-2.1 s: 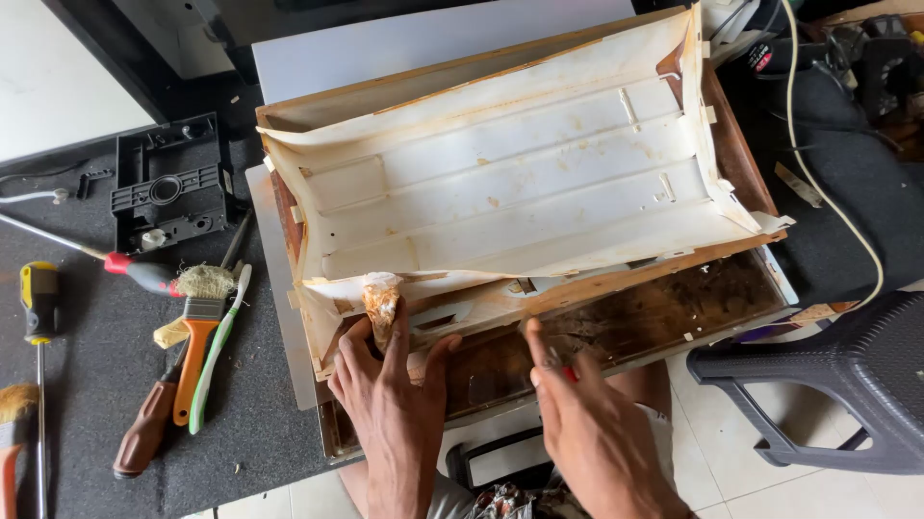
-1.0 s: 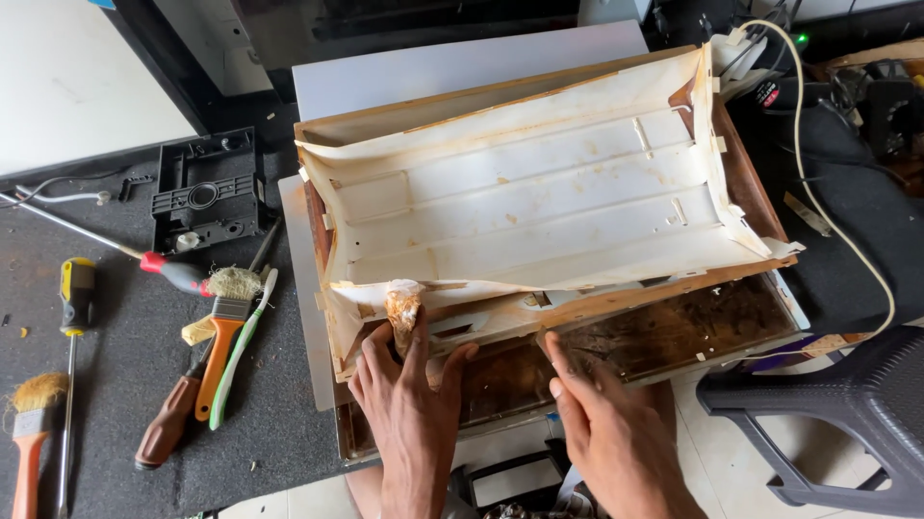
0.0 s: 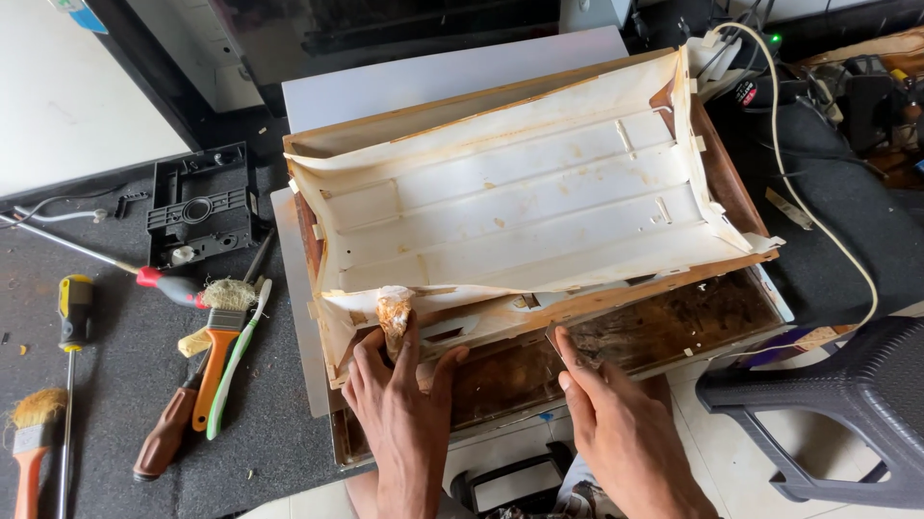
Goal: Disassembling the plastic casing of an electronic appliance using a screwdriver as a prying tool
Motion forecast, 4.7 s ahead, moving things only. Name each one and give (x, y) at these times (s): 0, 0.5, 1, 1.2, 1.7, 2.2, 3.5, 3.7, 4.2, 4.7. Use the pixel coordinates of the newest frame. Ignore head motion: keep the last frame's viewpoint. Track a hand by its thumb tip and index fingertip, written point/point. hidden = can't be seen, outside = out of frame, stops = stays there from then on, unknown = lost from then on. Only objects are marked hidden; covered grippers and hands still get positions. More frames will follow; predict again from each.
red-handled scraper tool: (559, 350) (550, 357) (563, 360) (627, 373) (677, 352) (637, 357) (653, 367) (673, 353) (646, 366) (644, 385)
right hand: (563, 384)/(556, 327) (553, 395)/(545, 333) (567, 390)/(558, 331) (603, 367)/(587, 319) (635, 356)/(572, 308) (598, 357)/(541, 318) (603, 374)/(557, 323) (621, 357)/(575, 309) (593, 375)/(549, 325) (591, 396)/(553, 333)

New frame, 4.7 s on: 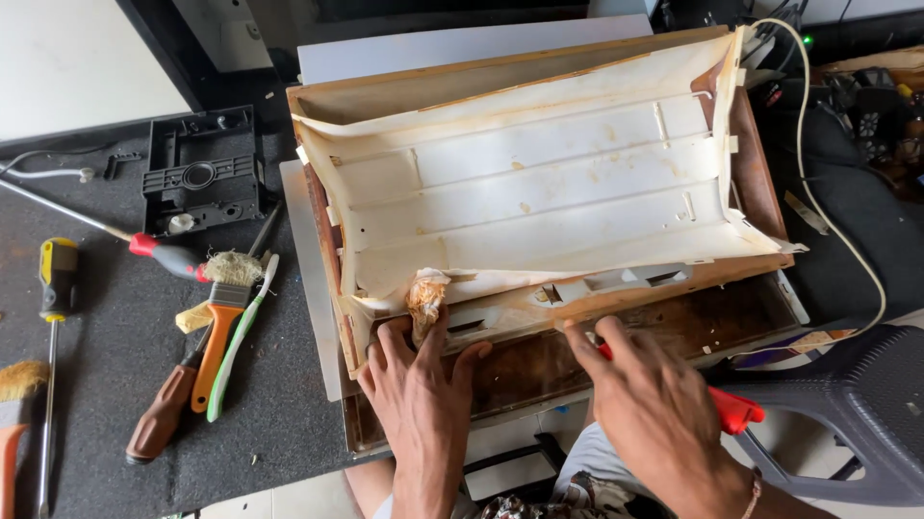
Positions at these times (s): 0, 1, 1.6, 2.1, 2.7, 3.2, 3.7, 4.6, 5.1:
red-handled scraper tool: (667, 379) (668, 377) (681, 377) (694, 361) (692, 360) (679, 370) (694, 355) (699, 376) (710, 361)
right hand: (609, 388)/(575, 323) (609, 388)/(574, 322) (623, 377)/(588, 321) (634, 352)/(600, 306) (637, 357)/(597, 298) (624, 371)/(585, 316) (637, 355)/(592, 301) (642, 381)/(601, 322) (647, 357)/(612, 308)

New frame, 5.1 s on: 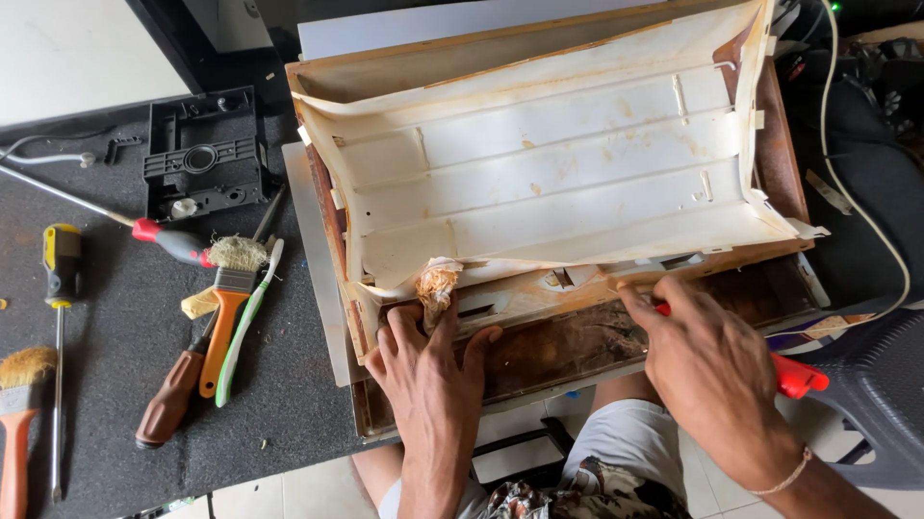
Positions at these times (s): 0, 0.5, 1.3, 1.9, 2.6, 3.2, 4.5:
red-handled scraper tool: (728, 343) (729, 338) (737, 352) (737, 351) (741, 334) (746, 326) (740, 340)
right hand: (662, 339)/(625, 289) (658, 327)/(624, 285) (674, 353)/(629, 302) (671, 346)/(630, 299) (675, 324)/(633, 280) (674, 313)/(639, 275) (678, 339)/(626, 288)

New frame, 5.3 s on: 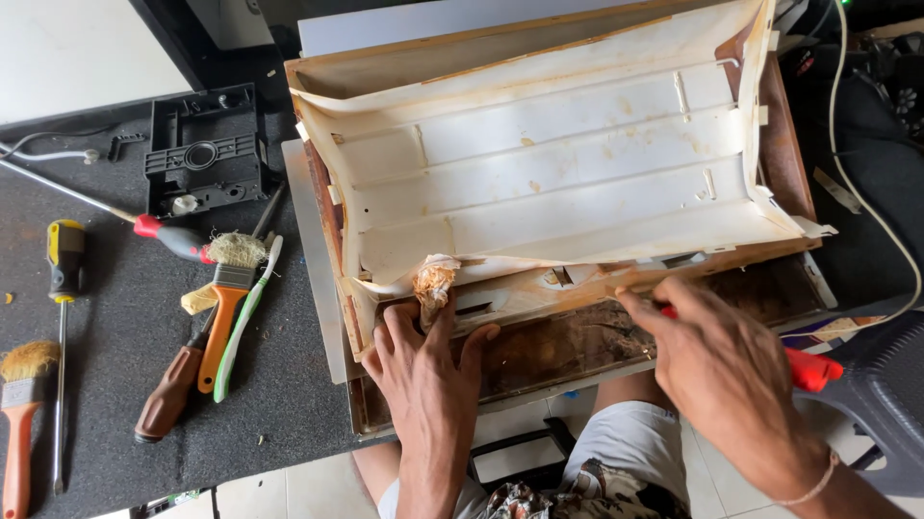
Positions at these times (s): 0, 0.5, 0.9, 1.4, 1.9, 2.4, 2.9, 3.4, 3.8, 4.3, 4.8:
red-handled scraper tool: (738, 342) (741, 323) (740, 345) (743, 330) (735, 328) (730, 327) (722, 340) (730, 337) (732, 322) (748, 338) (782, 327)
right hand: (667, 338)/(625, 289) (669, 316)/(630, 277) (674, 344)/(624, 295) (674, 318)/(634, 280) (674, 329)/(628, 285) (668, 327)/(620, 284) (658, 339)/(610, 295) (666, 334)/(617, 293) (670, 317)/(624, 283) (681, 333)/(637, 286) (705, 322)/(660, 273)

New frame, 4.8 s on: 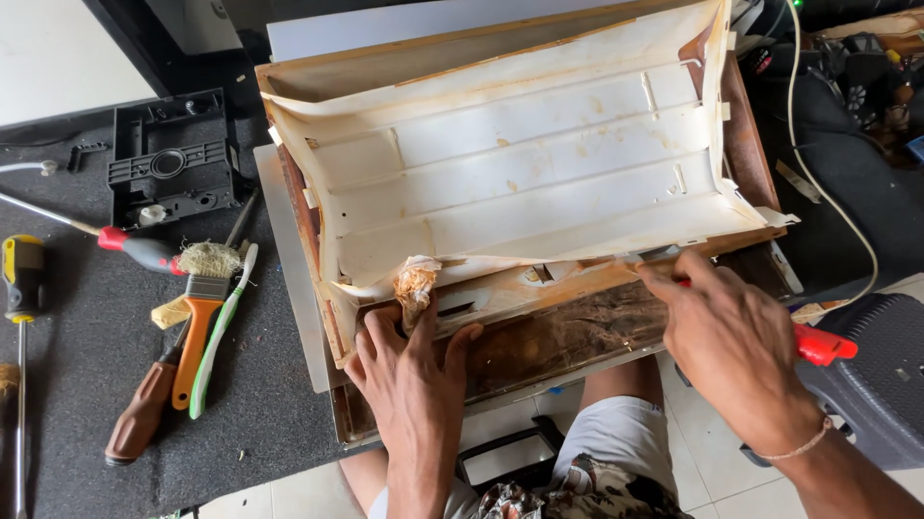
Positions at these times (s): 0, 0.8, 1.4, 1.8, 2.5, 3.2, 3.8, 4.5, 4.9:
red-handled scraper tool: (752, 314) (752, 328) (755, 315) (757, 327) (757, 306) (753, 314) (746, 307) (749, 316) (755, 291)
right hand: (680, 313)/(635, 267) (686, 334)/(641, 277) (687, 310)/(642, 264) (690, 327)/(649, 270) (690, 309)/(652, 270) (693, 318)/(640, 274) (689, 306)/(638, 271) (683, 324)/(634, 276) (686, 304)/(650, 259)

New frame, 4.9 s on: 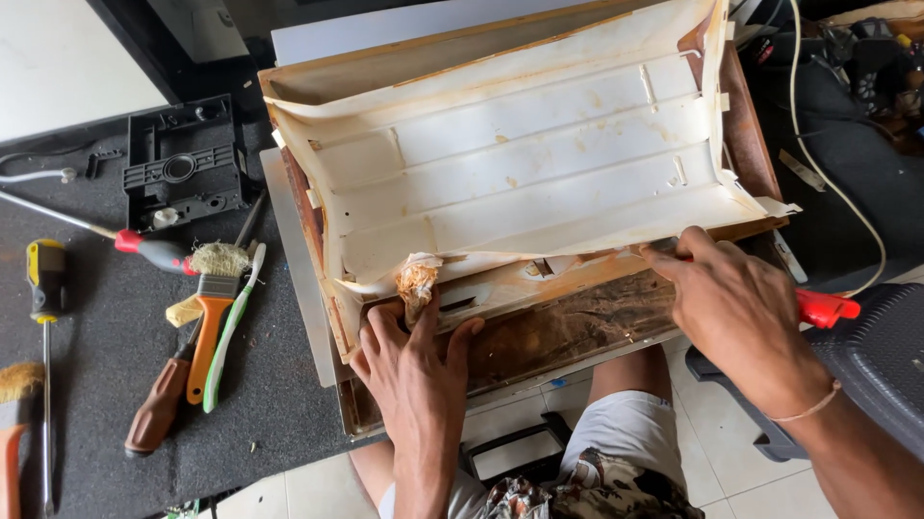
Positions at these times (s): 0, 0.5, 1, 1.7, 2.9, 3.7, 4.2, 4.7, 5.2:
red-handled scraper tool: (754, 284) (750, 289) (756, 288) (747, 295) (761, 309) (766, 287) (770, 273) (743, 277) (746, 285)
right hand: (686, 298)/(649, 253) (700, 296)/(636, 267) (696, 295)/(650, 258) (697, 296)/(636, 264) (684, 308)/(644, 274) (697, 299)/(649, 254) (701, 288)/(653, 248) (698, 292)/(630, 262) (689, 292)/(628, 268)

